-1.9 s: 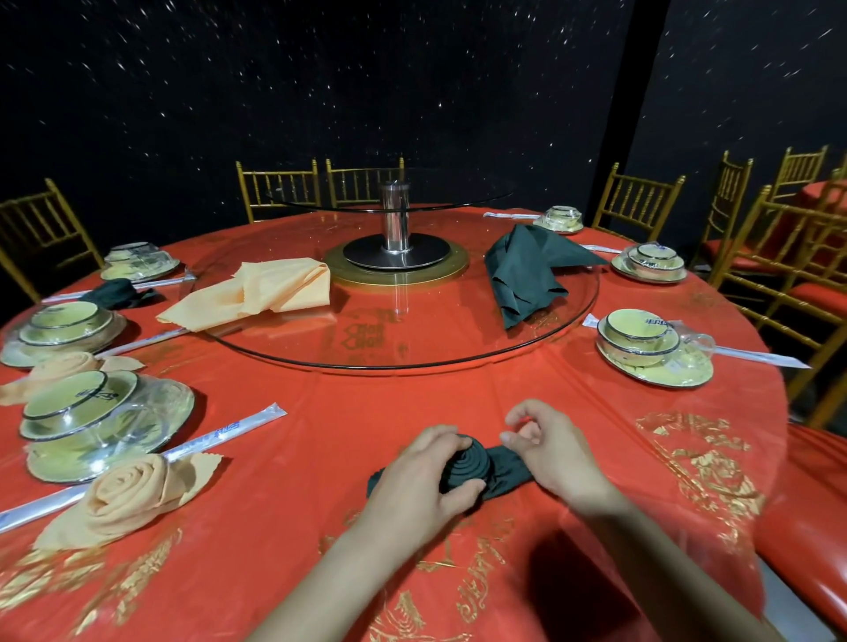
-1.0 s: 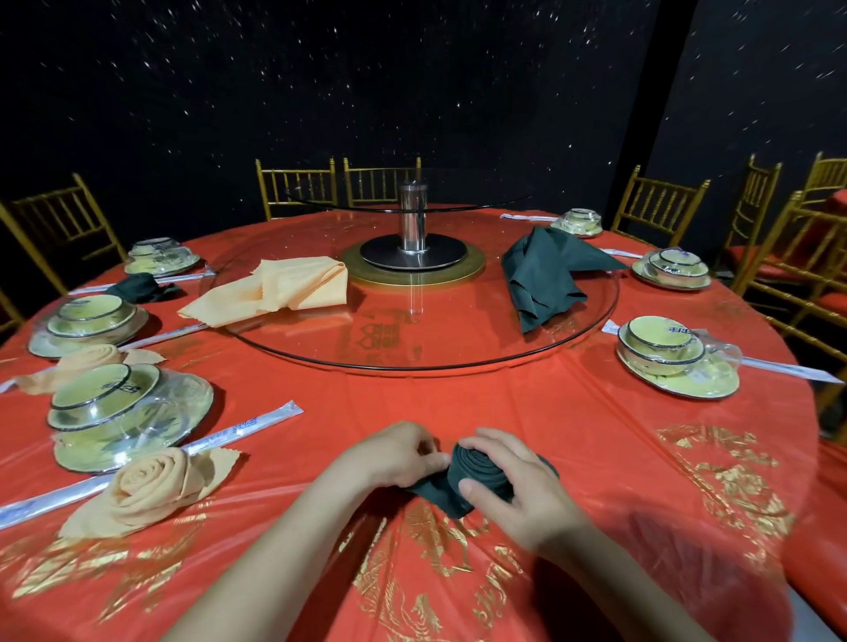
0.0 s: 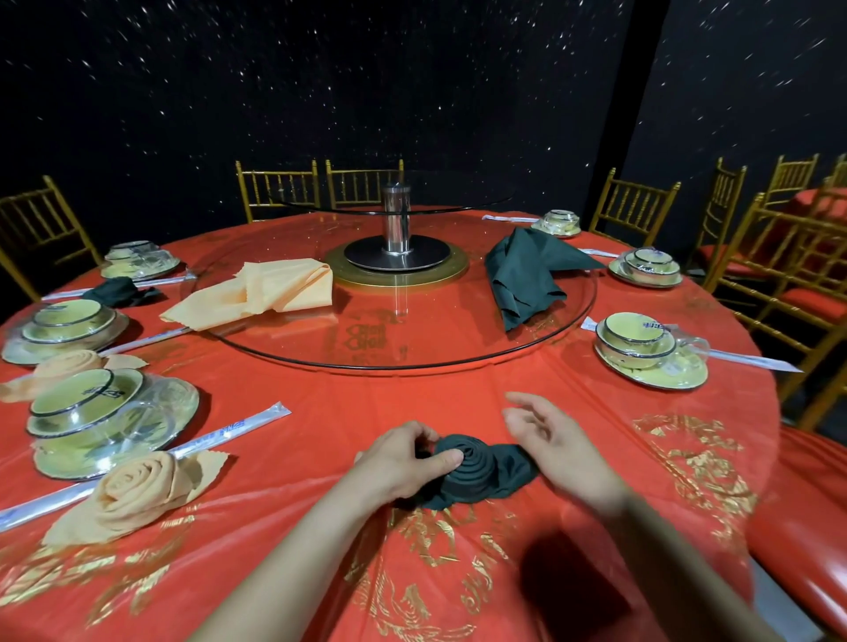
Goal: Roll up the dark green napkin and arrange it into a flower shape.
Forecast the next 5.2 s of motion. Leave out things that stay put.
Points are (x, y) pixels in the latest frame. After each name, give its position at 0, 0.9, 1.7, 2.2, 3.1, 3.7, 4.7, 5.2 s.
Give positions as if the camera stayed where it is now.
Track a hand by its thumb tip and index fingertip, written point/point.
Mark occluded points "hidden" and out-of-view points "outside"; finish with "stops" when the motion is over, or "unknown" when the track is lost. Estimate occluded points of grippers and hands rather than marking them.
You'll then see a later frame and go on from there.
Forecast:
dark green napkin rose: (464, 470) (473, 459) (574, 283) (633, 198) (673, 196) (610, 231) (589, 238) (589, 238)
left hand: (469, 454)/(439, 442) (476, 438)/(447, 442) (576, 253)/(569, 258) (627, 179)/(620, 184) (674, 179)/(665, 178) (609, 223)/(603, 224) (569, 232)/(556, 232) (565, 235)/(557, 235)
right hand: (495, 431)/(494, 407) (483, 427)/(494, 434) (591, 250)/(582, 271) (662, 151)/(636, 195) (691, 181)/(684, 185) (619, 224)/(621, 224) (603, 234)/(603, 237) (601, 264)/(592, 262)

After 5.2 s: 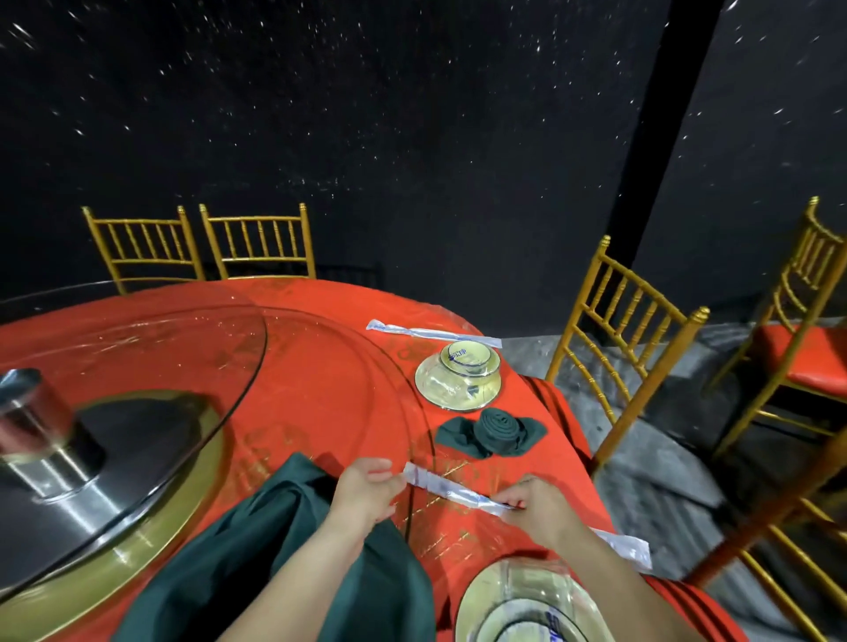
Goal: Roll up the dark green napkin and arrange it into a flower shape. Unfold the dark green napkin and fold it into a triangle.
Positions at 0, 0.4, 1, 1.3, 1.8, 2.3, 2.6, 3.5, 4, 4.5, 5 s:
dark green cloth napkin: (271, 556) (271, 556) (245, 617) (220, 630) outside outside outside outside outside outside outside
left hand: (403, 475)/(391, 465) (398, 478)/(386, 465) outside outside outside outside outside unknown
right hand: (498, 514)/(482, 501) (473, 504)/(466, 471) outside/(180, 594) outside outside outside outside unknown

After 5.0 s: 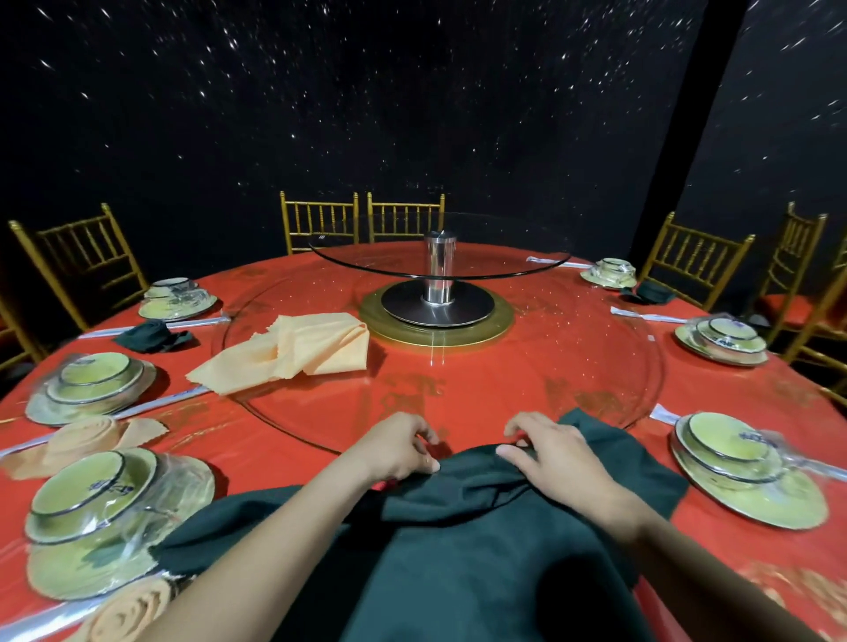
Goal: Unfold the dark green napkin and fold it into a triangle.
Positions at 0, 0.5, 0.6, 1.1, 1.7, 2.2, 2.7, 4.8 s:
dark green cloth napkin: (457, 543) (444, 507) (443, 491) (440, 487) (454, 509) (456, 565) (467, 595) hidden
left hand: (441, 467)/(437, 443) (426, 394)/(403, 376) (412, 385)/(398, 359) (404, 408)/(393, 386) (432, 484)/(417, 433) outside outside unknown
right hand: (495, 445)/(503, 436) (499, 366)/(508, 365) (501, 364)/(503, 361) (437, 423)/(442, 401) (539, 578)/(504, 498) outside outside unknown

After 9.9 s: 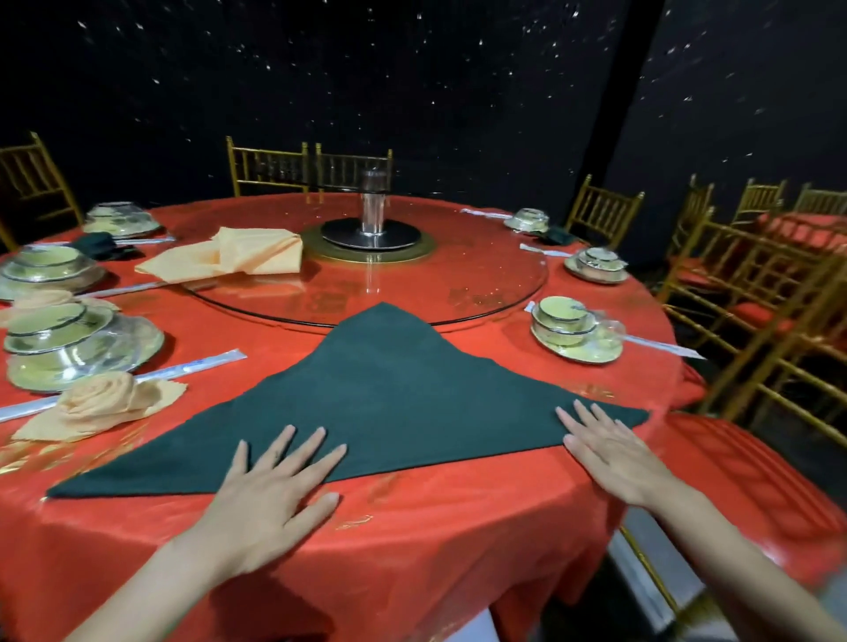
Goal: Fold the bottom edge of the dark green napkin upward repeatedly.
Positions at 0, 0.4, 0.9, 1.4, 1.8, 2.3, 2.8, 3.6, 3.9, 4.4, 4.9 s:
left hand: (330, 500)/(352, 443) (324, 481)/(323, 472) (305, 427)/(310, 423) (453, 476)/(447, 425) (457, 480)/(445, 426) (461, 482)/(452, 425) (401, 484)/(391, 424) (172, 498)/(210, 445) (239, 483)/(248, 467) (232, 450)/(237, 440) (393, 466)/(394, 413)
right hand: (569, 435)/(560, 406) (498, 457)/(489, 429) (482, 418)/(501, 424) (479, 415)/(495, 411) (516, 445)/(494, 408) (587, 427)/(579, 397) (443, 448)/(430, 404) (412, 455)/(399, 411) (419, 441)/(419, 433) (417, 421)/(437, 426) (426, 429)/(428, 424)

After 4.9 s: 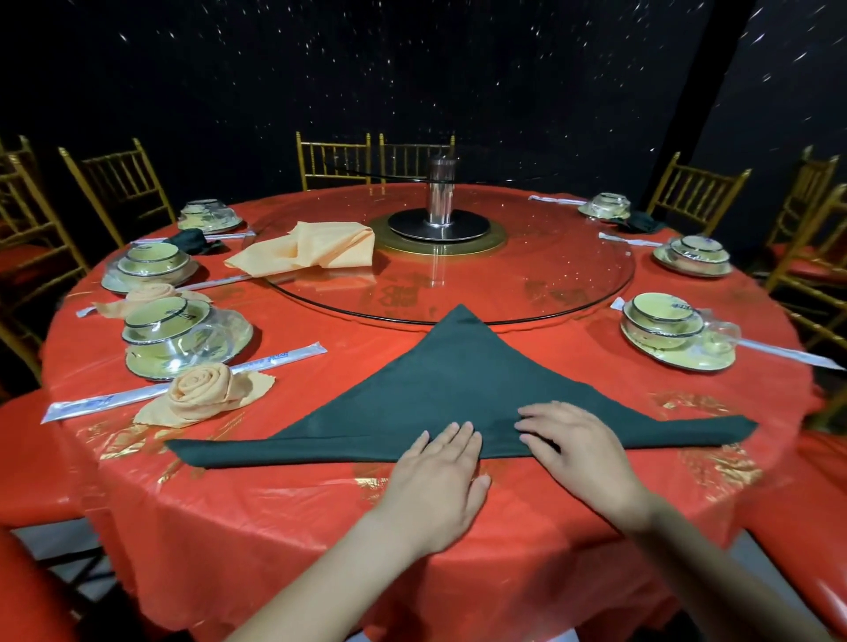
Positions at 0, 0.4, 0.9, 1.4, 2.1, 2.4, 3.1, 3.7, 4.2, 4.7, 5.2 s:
dark green cloth napkin: (463, 394) (468, 395) (477, 395) (476, 394) (459, 412) (456, 411) (467, 410) (468, 409) (469, 406) (448, 413) (449, 409)
left hand: (487, 478)/(479, 417) (500, 474)/(483, 416) (497, 483)/(483, 421) (496, 477)/(491, 417) (394, 449)/(400, 446) (388, 427)/(401, 406) (554, 486)/(536, 414) (545, 483)/(524, 471) (530, 472)/(518, 415) (352, 504)/(351, 426) (315, 458)/(313, 466)
right hand: (515, 437)/(514, 431) (612, 471)/(574, 417) (654, 459)/(636, 412) (623, 441)/(605, 402) (518, 447)/(525, 458) (524, 435)/(540, 431) (613, 457)/(595, 412) (669, 448)/(697, 418) (538, 460)/(526, 406) (535, 472)/(524, 413) (535, 442)/(530, 438)

